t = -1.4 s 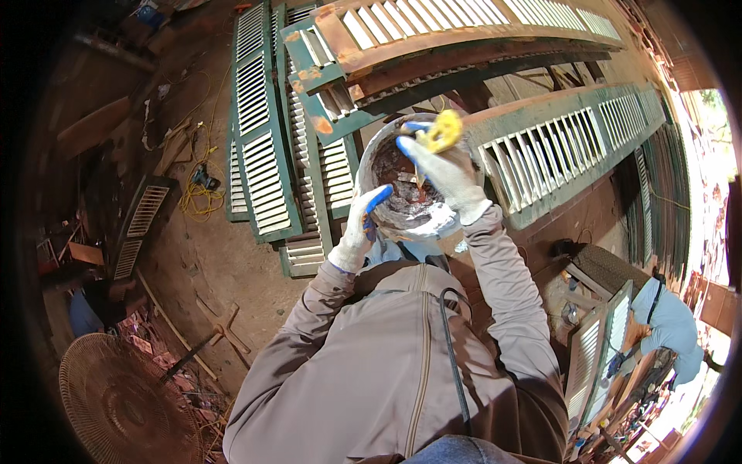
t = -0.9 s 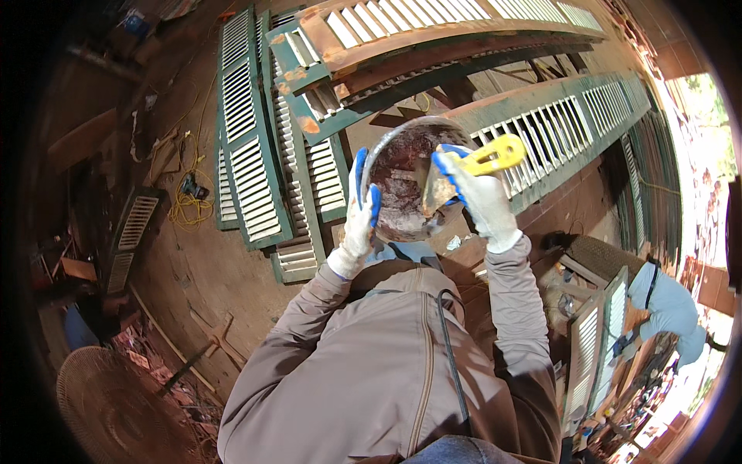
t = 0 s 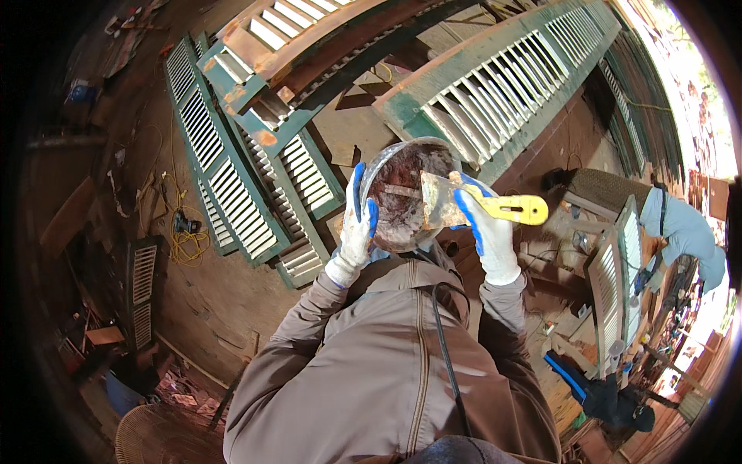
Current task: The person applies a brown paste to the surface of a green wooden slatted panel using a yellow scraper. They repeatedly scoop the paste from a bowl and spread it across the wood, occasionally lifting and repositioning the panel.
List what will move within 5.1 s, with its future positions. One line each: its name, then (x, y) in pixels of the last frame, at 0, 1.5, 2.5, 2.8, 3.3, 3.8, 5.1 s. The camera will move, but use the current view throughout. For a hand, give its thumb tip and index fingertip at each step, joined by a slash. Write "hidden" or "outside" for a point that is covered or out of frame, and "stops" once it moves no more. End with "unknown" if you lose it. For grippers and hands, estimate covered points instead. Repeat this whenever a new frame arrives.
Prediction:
round bowl of brown paste: (410, 194) (437, 198) (436, 206) (427, 197) (327, 203) (322, 197) (295, 198)
yellow-handled scraper: (481, 205) (474, 191) (421, 235) (484, 227) (494, 244) (458, 238) (404, 168)
left hand: (376, 201)/(361, 166) (404, 190)/(398, 160) (401, 200)/(396, 167) (372, 189)/(375, 166) (278, 207)/(291, 193) (271, 204)/(282, 186) (244, 214)/(258, 195)
right hand: (462, 196)/(459, 179) (453, 187)/(450, 180) (423, 222)/(428, 212) (476, 219)/(467, 209) (489, 235)/(496, 209) (456, 227)/(455, 206) (420, 151)/(423, 131)

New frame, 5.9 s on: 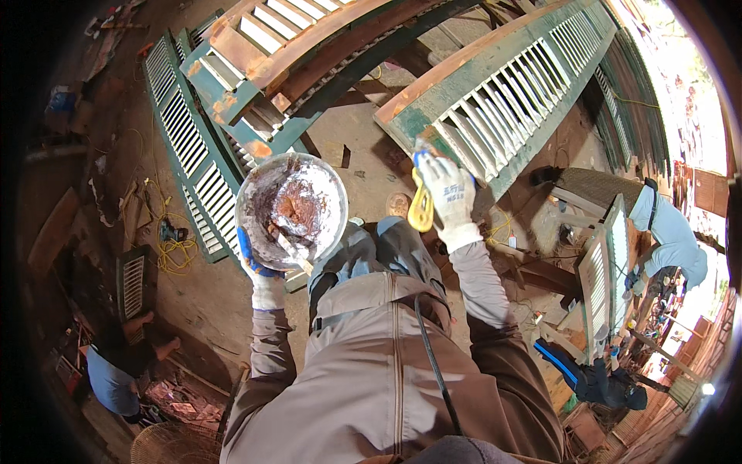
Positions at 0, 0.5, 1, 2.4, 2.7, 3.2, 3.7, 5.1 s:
round bowl of brown paste: (291, 212) (294, 207) (296, 204) (336, 183) (458, 187) (563, 187) (582, 165) (491, 95)
yellow-handled scraper: (422, 196) (429, 209) (451, 198) (501, 223) (574, 226) (600, 212) (594, 167) (550, 68)
left hand: (239, 234)/(251, 214) (243, 229)/(254, 207) (243, 226)/(255, 205) (277, 205)/(284, 179) (406, 191)/(408, 167) (545, 172)/(540, 157) (569, 155)/(563, 135) (488, 119)/(452, 106)
right hand: (428, 175)/(425, 157) (432, 193)/(427, 175) (445, 185)/(439, 160) (487, 217)/(488, 193) (558, 223)/(557, 198) (592, 210)/(593, 202) (586, 167)/(584, 164) (551, 63)/(547, 51)

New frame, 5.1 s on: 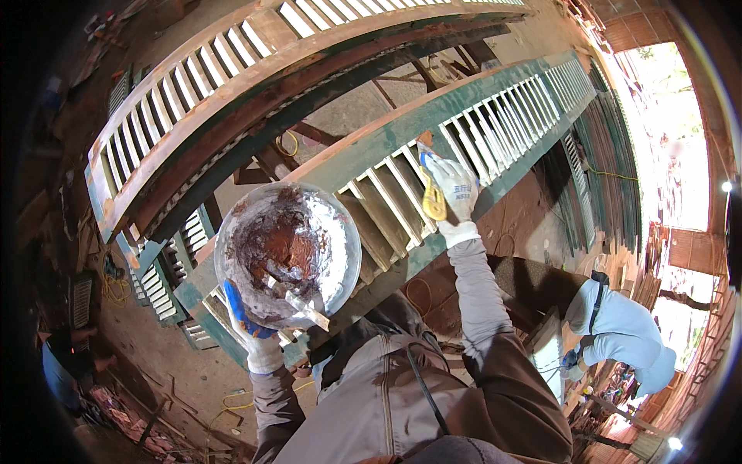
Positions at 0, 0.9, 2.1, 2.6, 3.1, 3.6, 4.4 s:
round bowl of brown paste: (288, 255) (288, 258) (280, 254) (268, 252) (264, 251) stops
yellow-handled scraper: (431, 186) (435, 175) (490, 194) (467, 238) (469, 238) (454, 254) (466, 247)
left hand: (255, 301)/(228, 278) (248, 305)/(225, 279) (238, 298)/(220, 272) (217, 293)/(211, 266) (217, 291)/(206, 266) (219, 297)/(205, 269) (218, 289)/(207, 264)
right hand: (435, 176)/(432, 158) (437, 170)/(437, 150) (475, 185)/(476, 173) (470, 227)/(474, 210) (471, 227)/(474, 211) (463, 238)/(464, 223) (464, 232)/(467, 217)

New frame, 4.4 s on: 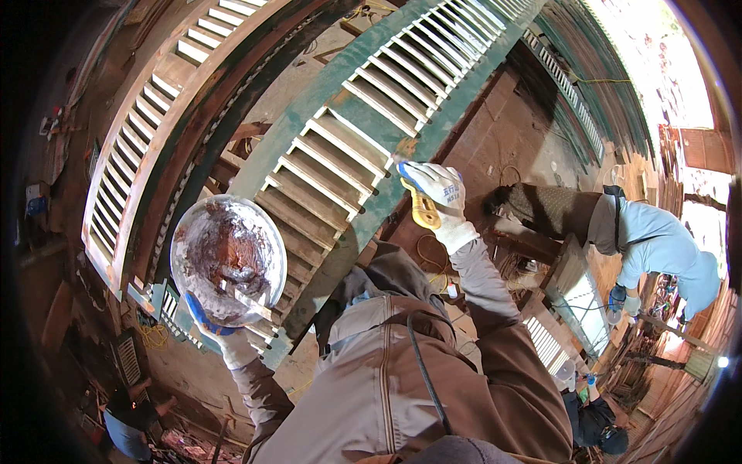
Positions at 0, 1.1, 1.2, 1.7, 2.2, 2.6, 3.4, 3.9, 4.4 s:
round bowl of brown paste: (228, 261) (248, 203) (270, 170) (350, 53) (336, 71) (321, 104) (344, 37) (358, 21) (364, 24)
yellow-handled scraper: (417, 198) (512, 221) (529, 217) (576, 161) (563, 78) (544, 32) (538, 14) (532, 36) (490, 10)
left hand: (200, 307)/(189, 288) (222, 257)/(205, 235) (240, 222)/(225, 198) (340, 68)/(322, 71) (328, 104)/(308, 100) (336, 133)/(303, 140) (373, 51)/(337, 59) (368, 32)/(339, 36) (372, 40)/(344, 43)
right hand: (411, 183)/(407, 166) (500, 213)/(502, 200) (518, 207)/(520, 196) (567, 153)/(564, 146) (553, 72)/(548, 64) (533, 27)/(528, 22) (528, 11)/(522, 7) (523, 34)/(519, 24) (482, 9)/outside

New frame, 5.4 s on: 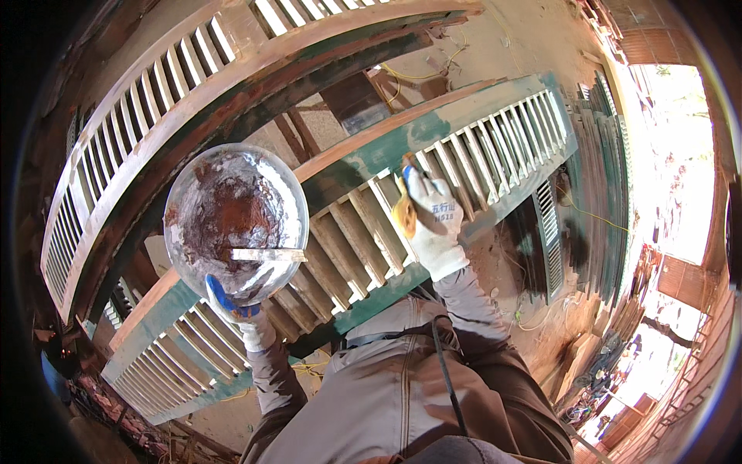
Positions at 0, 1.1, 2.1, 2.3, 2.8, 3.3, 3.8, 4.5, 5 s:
round bowl of brown paste: (236, 224) (218, 220) (457, 101) (441, 100) (457, 99) (476, 94) (494, 93) (490, 80) (487, 80)
yellow-handled scraper: (405, 200) (588, 186) (579, 174) (583, 156) (569, 106) (575, 114) (600, 143) (564, 177) (557, 174)
left hand: (236, 291)/(207, 277) (233, 221)/(206, 201) (460, 137)/(437, 121) (440, 141)/(416, 127) (452, 136)/(429, 118) (471, 134)/(439, 115) (483, 115)/(460, 97) (492, 99)/(466, 78) (497, 91)/(469, 69)
right hand: (407, 196)/(413, 168) (582, 177)/(585, 168) (575, 168)/(571, 159) (580, 152)/(577, 142) (566, 103)/(561, 92) (570, 111)/(565, 101) (594, 137)/(590, 126) (565, 165)/(560, 162) (558, 164)/(565, 160)

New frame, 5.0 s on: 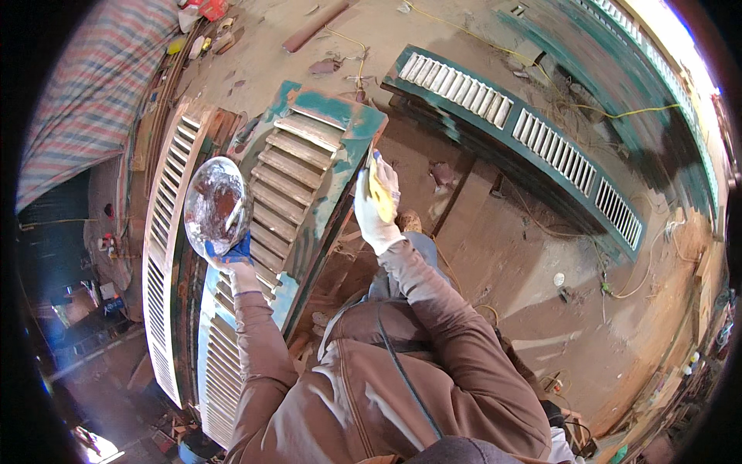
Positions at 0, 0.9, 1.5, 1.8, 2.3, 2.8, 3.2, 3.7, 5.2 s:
round bowl of brown paste: (217, 206) (217, 208) (217, 210) (219, 225) (226, 251) (261, 320) (265, 314) (311, 335) (330, 343)
yellow-handled scraper: (377, 184) (378, 186) (380, 199) (390, 189) (423, 201) (260, 242) (254, 286) (262, 262) (276, 273)
right hand: (366, 173)/(378, 155) (367, 174)/(378, 155) (369, 192)/(374, 170) (375, 178)/(379, 165) (394, 196)/(395, 184) (262, 270)/(264, 258) (267, 302)/(267, 293) (284, 267)/(274, 274) (269, 276)/(269, 282)

